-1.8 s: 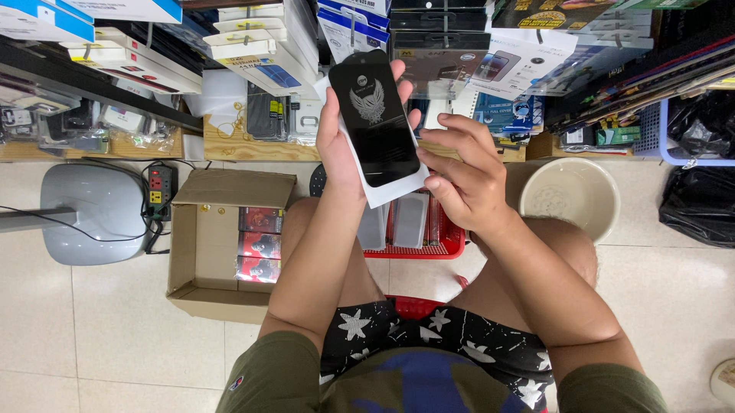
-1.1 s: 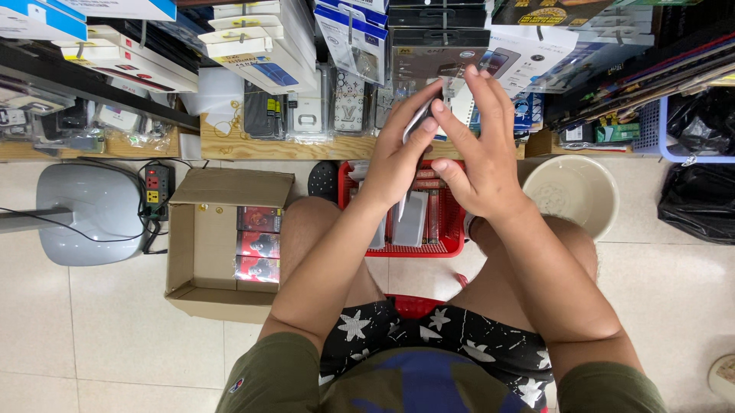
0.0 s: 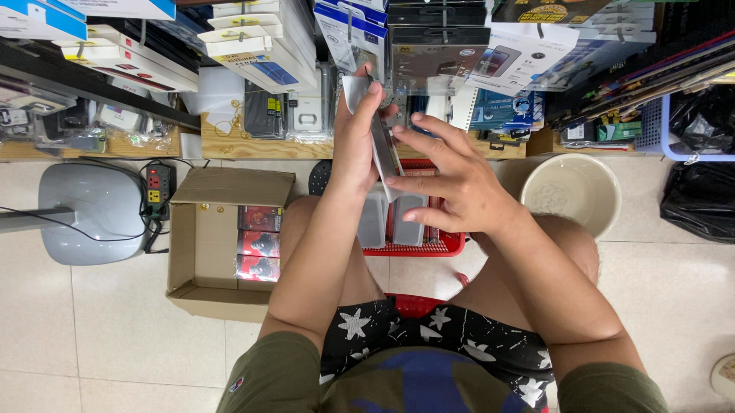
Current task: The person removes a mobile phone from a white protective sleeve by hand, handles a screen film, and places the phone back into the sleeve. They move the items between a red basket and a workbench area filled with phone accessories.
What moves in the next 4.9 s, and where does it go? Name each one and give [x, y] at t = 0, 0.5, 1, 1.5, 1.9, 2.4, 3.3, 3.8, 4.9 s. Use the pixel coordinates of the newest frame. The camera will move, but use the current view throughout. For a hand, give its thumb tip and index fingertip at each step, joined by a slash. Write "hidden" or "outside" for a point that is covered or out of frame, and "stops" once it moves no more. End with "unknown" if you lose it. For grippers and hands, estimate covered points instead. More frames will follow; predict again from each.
black glass screen protector with eagle print: [385, 128] [399, 132] [440, 125] [440, 130] [427, 131] [392, 129] [382, 119] [389, 119] [365, 109]
white protective sleeve: [374, 138] [389, 147] [421, 148] [420, 154] [411, 154] [388, 145] [376, 162] [380, 159] [376, 155]
left hand: [377, 87]/[372, 68] [386, 92]/[393, 72] [456, 162]/[438, 71] [463, 163]/[452, 83] [427, 117]/[432, 77] [390, 90]/[386, 64] [343, 85]/[374, 73] [340, 89]/[365, 77] [315, 86]/[341, 70]
right hand: [403, 216]/[388, 182] [413, 200]/[395, 157] [447, 180]/[435, 125] [458, 166]/[451, 104] [432, 180]/[421, 120] [411, 201]/[397, 160] [412, 204]/[403, 166] [397, 214]/[384, 167] [426, 178]/[422, 122]

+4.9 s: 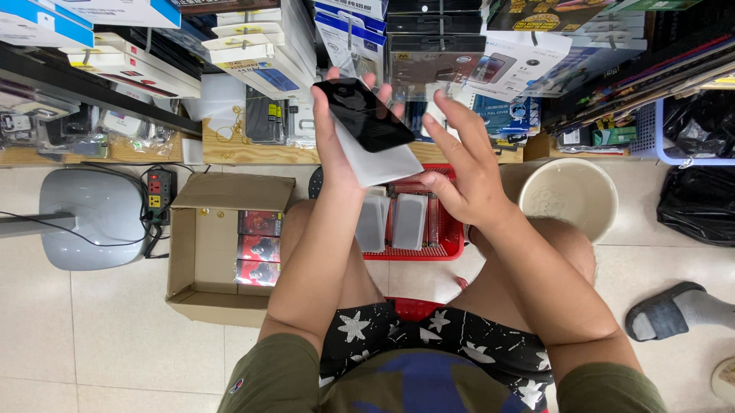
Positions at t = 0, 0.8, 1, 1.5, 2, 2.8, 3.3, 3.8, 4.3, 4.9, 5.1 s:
black glass screen protector with eagle print: [364, 114] [484, 108] [508, 106] [517, 120] [511, 134] [477, 132] [477, 146] [493, 128] [500, 127] [480, 136] [481, 132]
white protective sleeve: [374, 158] [377, 132] [378, 132] [386, 135] [392, 136] [397, 139] [400, 139] [409, 137] [412, 143] stops
left hand: [315, 91]/[341, 76] [363, 98]/[360, 60] [352, 95]/[354, 66] [367, 96]/[370, 68] [379, 100]/[399, 78] [389, 103]/[401, 87] [389, 105]/[401, 90] [406, 107]/[416, 85] [475, 192]/[455, 97] [446, 169]/[451, 108] [446, 171]/[450, 110]
right hand: [424, 180]/[419, 125] [485, 124]/[466, 87] [556, 104]/[486, 82] [574, 116]/[485, 90] [565, 148]/[474, 113] [524, 140]/[446, 115] [539, 140]/[440, 134] [537, 130]/[468, 102] [486, 169]/[534, 74] [473, 179]/[525, 70] [475, 174]/[531, 71]

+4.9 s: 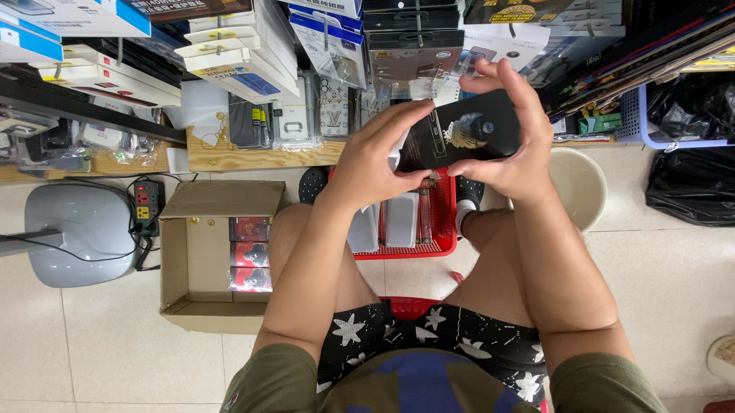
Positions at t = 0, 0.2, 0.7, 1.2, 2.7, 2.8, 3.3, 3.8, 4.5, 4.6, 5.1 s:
black glass screen protector with eagle print: [459, 132] [460, 129] [436, 127] [434, 124] [436, 110] [438, 109] [445, 114] [511, 123] [503, 118] [496, 115] [500, 95]
white protective sleeve: [396, 149] [393, 147] [374, 143] [366, 138] [362, 139] [360, 138] [367, 148] [371, 152] [375, 139] [373, 133] [380, 129]
left hand: [429, 167]/[429, 106] [429, 168]/[428, 107] [414, 162]/[405, 95] [416, 157]/[389, 81] [409, 149]/[385, 85] [403, 149]/[380, 77] [406, 158]/[391, 77] [414, 162]/[399, 80] [396, 122]/[387, 74] [378, 110]/[384, 86] [397, 114]/[394, 108]
right hand: [455, 176]/[499, 64] [455, 171]/[504, 64] [453, 159]/[463, 75] [455, 157]/[471, 84] [458, 139]/[481, 71] [456, 140]/[484, 73] [461, 148]/[489, 66] [558, 113]/[536, 35] [544, 76]/[493, 54] [544, 75]/[495, 55] [563, 76]/[540, 45]

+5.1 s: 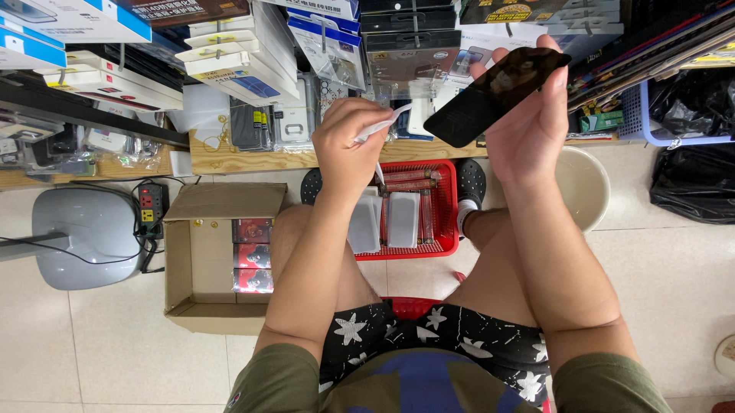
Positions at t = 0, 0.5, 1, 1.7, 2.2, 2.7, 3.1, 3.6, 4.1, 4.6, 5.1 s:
black glass screen protector with eagle print: [497, 96] [501, 89] [493, 91] [475, 95] [427, 117] [400, 128] hidden hidden hidden hidden hidden
white protective sleeve: [379, 132] [394, 127] [393, 134] [396, 136] [388, 146] [391, 138] [386, 160] [394, 172] [372, 148] [367, 208] [370, 217]
left hand: [395, 117]/[392, 110] [408, 122]/[401, 112] [409, 124]/[405, 119] [407, 124]/[413, 121] [420, 130]/[418, 120] [416, 126]/[415, 121] [418, 127]/[416, 123] [416, 125]/[412, 111] [360, 97]/[340, 76] [373, 100]/[357, 74] [393, 108]/[388, 85]
right hand: [560, 77]/[537, 46] [563, 78]/[559, 48] [542, 90]/[552, 54] [515, 86]/[540, 60] [454, 123]/[468, 80] [412, 138]/[413, 109] [414, 140]/[412, 122] [418, 136]/[410, 126] [406, 127]/[402, 129] [384, 208]/[382, 200] [382, 210]/[386, 209]

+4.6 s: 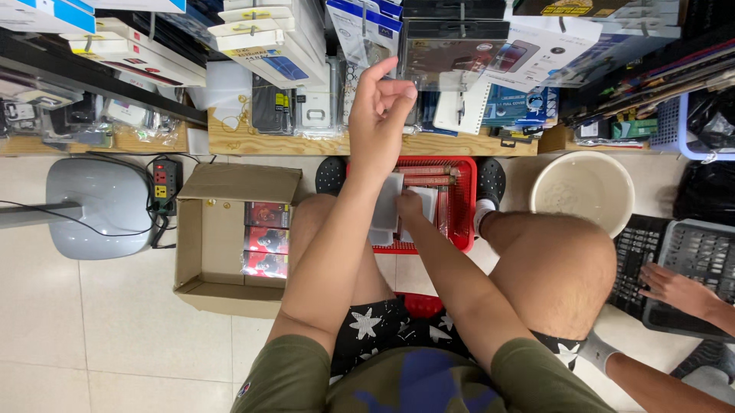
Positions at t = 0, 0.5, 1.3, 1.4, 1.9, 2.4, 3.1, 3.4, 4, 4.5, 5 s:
white protective sleeve: [387, 202] [388, 209] [379, 224] stops
white protective sleeve: [423, 209] [423, 209] [423, 209] [423, 209] [410, 211] [399, 143] [385, 173] [399, 163] [424, 169] hidden hidden
black glass screen protector with eagle print: hidden hidden hidden hidden hidden hidden hidden hidden [406, 52] [493, 133] [554, 110]
left hand: [410, 92]/[395, 63] [429, 102]/[425, 77] [433, 103]/[432, 87] [433, 103]/[432, 88] [423, 101]/[423, 86] [383, 81]/[369, 52] [341, 81]/[413, 46] [344, 69]/[434, 61] [371, 82]/[452, 100] [423, 116]/[485, 149] [463, 147]/[520, 198]
right hand: [398, 202]/[396, 194] [395, 204]/[399, 203] [427, 206]/[443, 199] [432, 209]/[440, 206] [425, 194]/[429, 197] [467, 99]/[477, 109] [408, 161]/[400, 166] [405, 164]/[405, 156] [433, 146]/[431, 144] [533, 149]/[468, 97] [656, 72]/[592, 35]

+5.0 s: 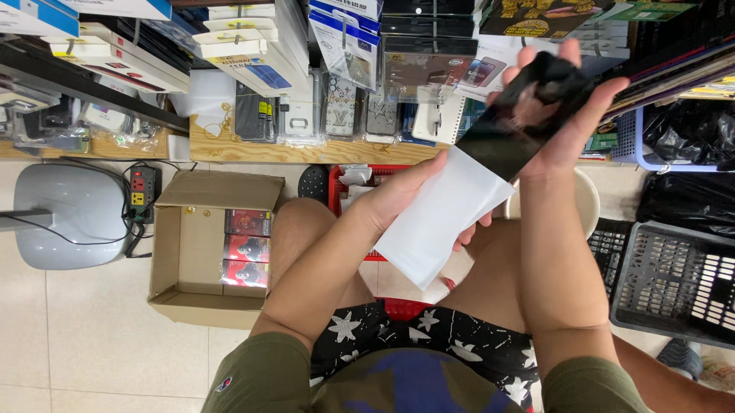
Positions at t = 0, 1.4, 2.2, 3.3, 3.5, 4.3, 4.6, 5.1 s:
white protective sleeve: [442, 216] [408, 212] [400, 205] [395, 197] [402, 207] [404, 213] [391, 209] [374, 191]
black glass screen protector with eagle print: [525, 117] [419, 148] [405, 140] [399, 132] [422, 148] [420, 153] [405, 142] [364, 117]
left hand: [442, 149]/[495, 198] [394, 116]/[430, 127] [379, 104]/[422, 78] [354, 96]/[416, 95] [400, 122]/[441, 98] [399, 117]/[422, 105] [375, 100]/[430, 79] [320, 82]/[361, 47]
right hand: [611, 83]/[556, 49] [454, 145]/[442, 91] [427, 167]/[412, 120] [414, 192]/[406, 138] [440, 144]/[454, 88] [413, 181]/[410, 116] [399, 196]/[385, 136] [375, 236]/[350, 184]

